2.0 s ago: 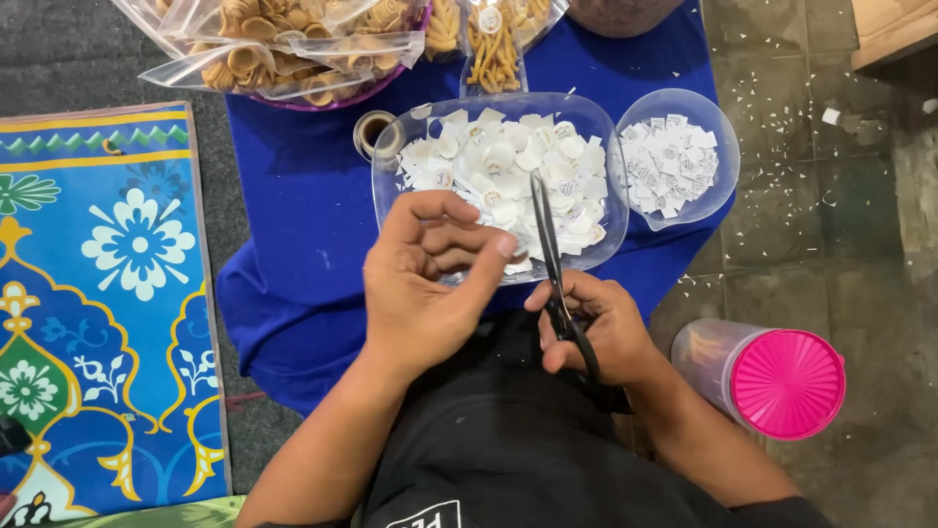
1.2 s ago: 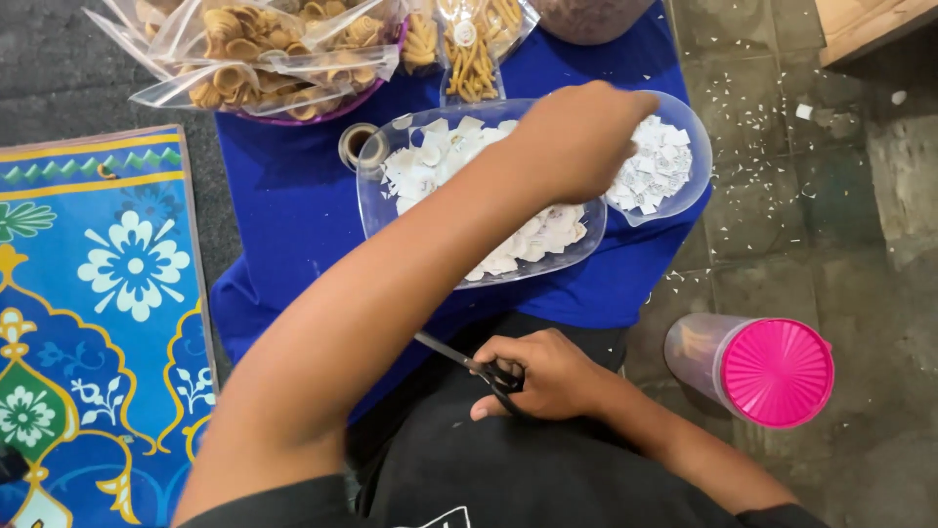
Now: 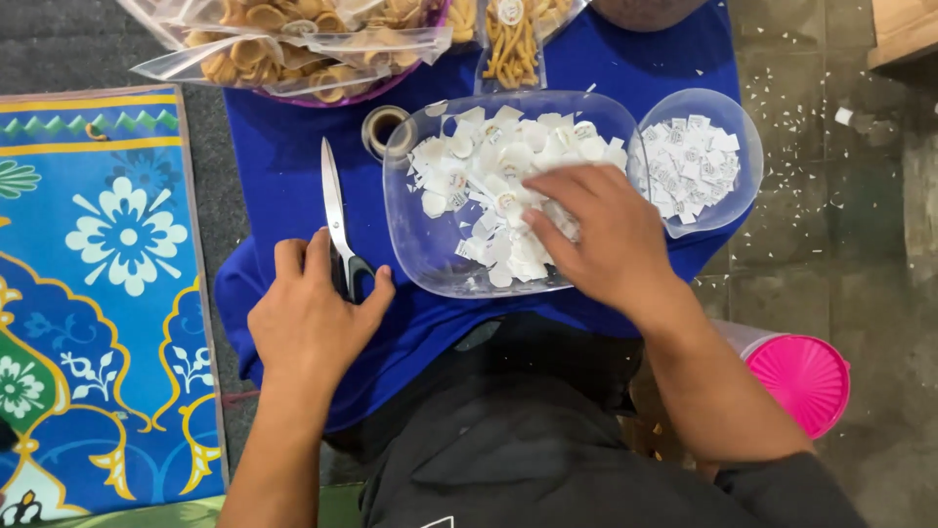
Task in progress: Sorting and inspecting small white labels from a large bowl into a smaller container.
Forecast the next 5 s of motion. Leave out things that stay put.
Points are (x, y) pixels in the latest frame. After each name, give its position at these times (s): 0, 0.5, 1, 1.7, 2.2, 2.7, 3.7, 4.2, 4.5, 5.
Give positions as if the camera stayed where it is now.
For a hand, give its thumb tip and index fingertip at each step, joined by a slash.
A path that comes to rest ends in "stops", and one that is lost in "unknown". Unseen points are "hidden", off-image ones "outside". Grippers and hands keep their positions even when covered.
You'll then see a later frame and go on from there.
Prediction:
left hand: (386, 269)/(324, 230) (374, 264)/(313, 216) (407, 211)/(384, 193) (417, 173)/(429, 166) (465, 232)/(433, 226) (459, 252)/(451, 223) (421, 196)/(436, 217) (470, 207)/(489, 201) (472, 195)/(472, 191) (477, 188)/(469, 179)
right hand: (527, 215)/(527, 187) (511, 219)/(499, 198) (445, 221)/(440, 200) (602, 167)/(596, 161) (689, 168)/(690, 151) (532, 194)/(494, 170) (589, 131)/(586, 126) (592, 217)/(585, 184) (529, 241)/(534, 231) (517, 194)/(512, 185)

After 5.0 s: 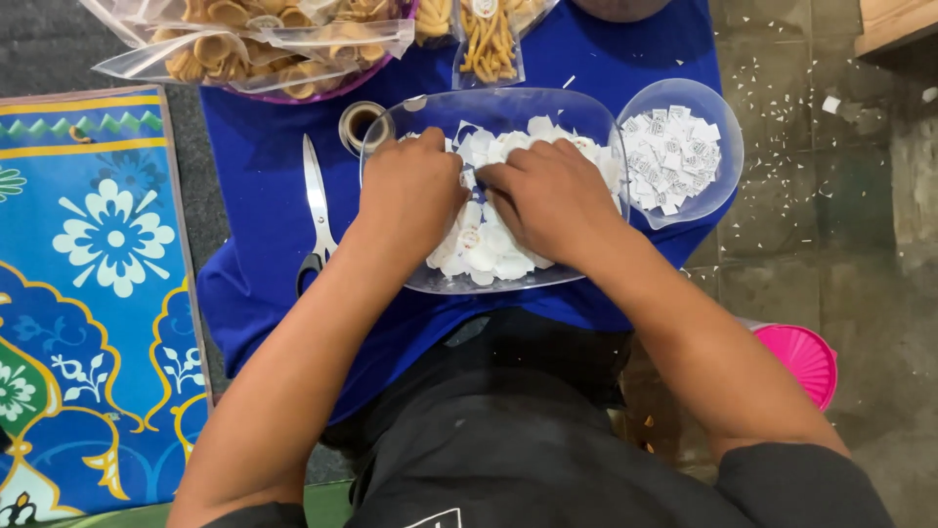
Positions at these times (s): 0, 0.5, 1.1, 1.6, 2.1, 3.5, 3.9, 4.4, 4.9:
large clear plastic bowl of labels: (494, 191) (494, 191) (494, 191) (497, 190) (479, 192) stops
left hand: (456, 185)/(448, 175) (440, 188)/(444, 170) (440, 156)/(440, 153) (442, 193)/(432, 178) (414, 200)/(406, 187) (489, 207)/(498, 187) (480, 215)/(484, 202) (484, 226)/(493, 205) (486, 227)/(496, 210)
right hand: (494, 189)/(489, 180) (478, 188)/(473, 165) (502, 185)/(492, 170) (671, 141)/(676, 139) (684, 148)/(674, 154) (559, 239)/(540, 215) (559, 223)/(550, 207) (551, 224)/(555, 213) (601, 219)/(596, 222)

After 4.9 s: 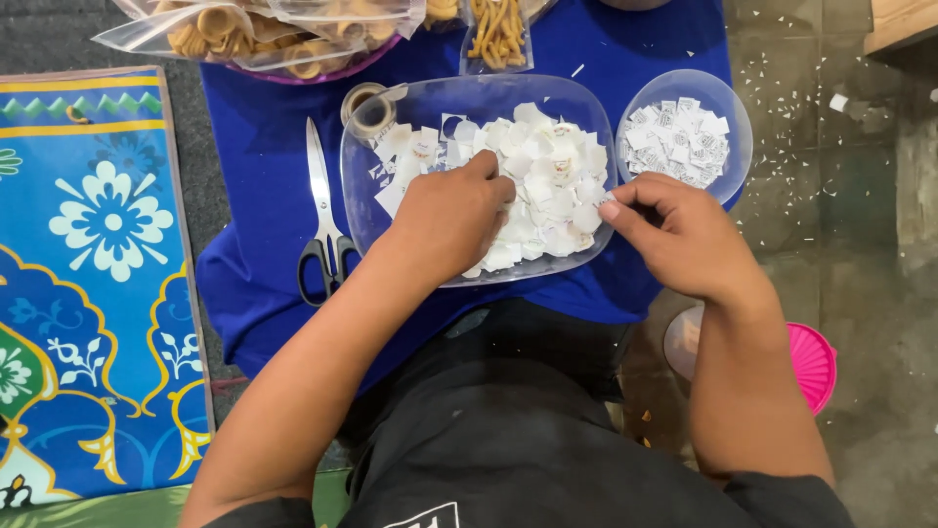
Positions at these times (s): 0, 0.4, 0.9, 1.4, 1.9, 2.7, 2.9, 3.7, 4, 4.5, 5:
small square printed label: (608, 199) (589, 203) (693, 165) hidden hidden hidden hidden hidden hidden hidden hidden
round white label: hidden hidden hidden hidden hidden hidden hidden (514, 195) (499, 198) (499, 190) (502, 172)
small square printed label: hidden hidden hidden hidden hidden hidden hidden (511, 167) (501, 167) (508, 161) (517, 142)
left hand: (492, 216)/(503, 199) (558, 220)/(567, 194) (555, 232)/(573, 207) (477, 230)/(480, 188) (454, 219)/(475, 203) (449, 213)/(436, 174) (447, 214)/(435, 175) (492, 181)/(495, 168) (481, 157)/(486, 161) (446, 134)/(461, 147) (480, 164)/(489, 169)
right hand: (609, 210)/(604, 213) (593, 210)/(583, 218) (702, 180)/(697, 155) (608, 175)/(608, 147) (552, 196)/(529, 191) (504, 208)/(505, 154) (504, 192)/(507, 171) (524, 164)/(519, 171) (509, 177)/(510, 169) (515, 160)/(515, 163) (524, 138)/(521, 152)

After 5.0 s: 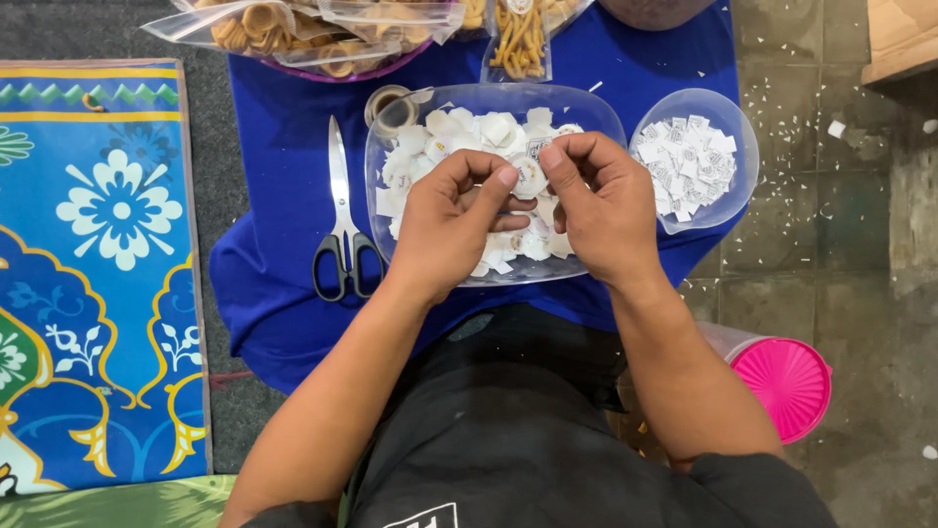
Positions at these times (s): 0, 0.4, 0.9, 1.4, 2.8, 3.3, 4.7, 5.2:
round white label: (526, 177) (514, 179) (520, 180) (544, 198) hidden hidden hidden hidden
small square printed label: (541, 150) (570, 145) (707, 155) hidden hidden hidden hidden hidden
left hand: (506, 168)/(513, 174) (494, 162)/(501, 169) (505, 171)/(514, 179) (530, 201)/(537, 191) (485, 227)/(489, 191) (468, 190)/(464, 168) (526, 210)/(535, 182) (502, 209)/(494, 187)
right hand: (548, 145)/(543, 159) (584, 138)/(569, 158) (716, 158)/(717, 144) (551, 196)/(552, 187) (551, 204)/(538, 203) (537, 241)/(533, 243) (593, 214)/(562, 198) (571, 189)/(551, 169)

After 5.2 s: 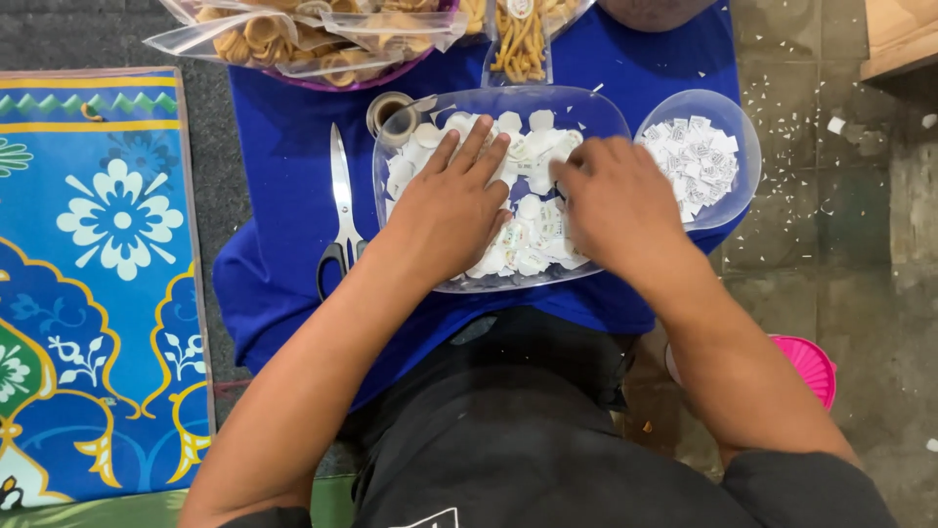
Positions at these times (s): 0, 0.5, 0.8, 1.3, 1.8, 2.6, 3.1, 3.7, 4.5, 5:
bunch of small square white labels: hidden hidden hidden hidden hidden (561, 168) (549, 180) (550, 177) (568, 213) (548, 185)
white rectangular paper label: hidden hidden hidden hidden hidden hidden (528, 179) (529, 178) (553, 212) (519, 196)
left hand: (506, 215)/(498, 192) (512, 221)/(519, 197) (505, 226)/(500, 205) (499, 229)/(487, 214) (498, 228)/(488, 214) (519, 204)/(517, 170) (525, 189)/(520, 168) (523, 186)/(522, 180) (546, 220)/(554, 229) (519, 203)/(507, 192)
right hand: (575, 193)/(555, 174) (585, 202)/(568, 186) (573, 204)/(548, 190) (561, 223)/(550, 223) (539, 178)/(547, 140) (553, 184)/(551, 168) (556, 179)/(537, 164) (556, 180)/(551, 173) (562, 209)/(575, 195) (560, 188)/(563, 178)

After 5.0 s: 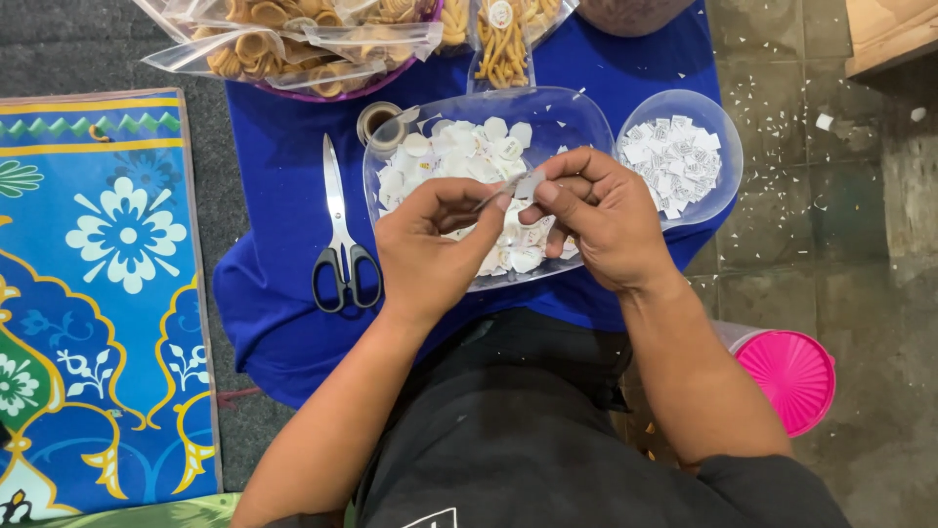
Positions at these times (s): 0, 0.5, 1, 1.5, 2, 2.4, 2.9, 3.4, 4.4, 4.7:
bunch of small square white labels: (531, 185) (533, 181) (609, 164) (599, 196) (607, 195) (711, 158) (696, 142) hidden hidden hidden
white rectangular paper label: (498, 194) (492, 173) (497, 174) (497, 174) (502, 174) (499, 173) (502, 174) (526, 180) (520, 191) (630, 172)
white square paper label: hidden hidden hidden hidden hidden hidden hidden hidden (561, 228) (694, 176)
left hand: (499, 201)/(486, 190) (494, 184)/(475, 178) (498, 185)/(481, 180) (497, 186)/(481, 181) (499, 186)/(482, 181) (498, 188)/(485, 186) (500, 190)/(487, 187) (526, 197)/(508, 186) (534, 197)/(521, 183) (646, 178)/(629, 173)
right hand: (541, 187)/(545, 178) (546, 170)/(535, 170) (619, 155)/(603, 160) (616, 160)/(583, 146) (629, 142)/(564, 116) (734, 102)/(675, 124) (754, 90)/(690, 116) (640, 161)/(628, 137) (557, 218)/(571, 217) (684, 173)/(692, 170)

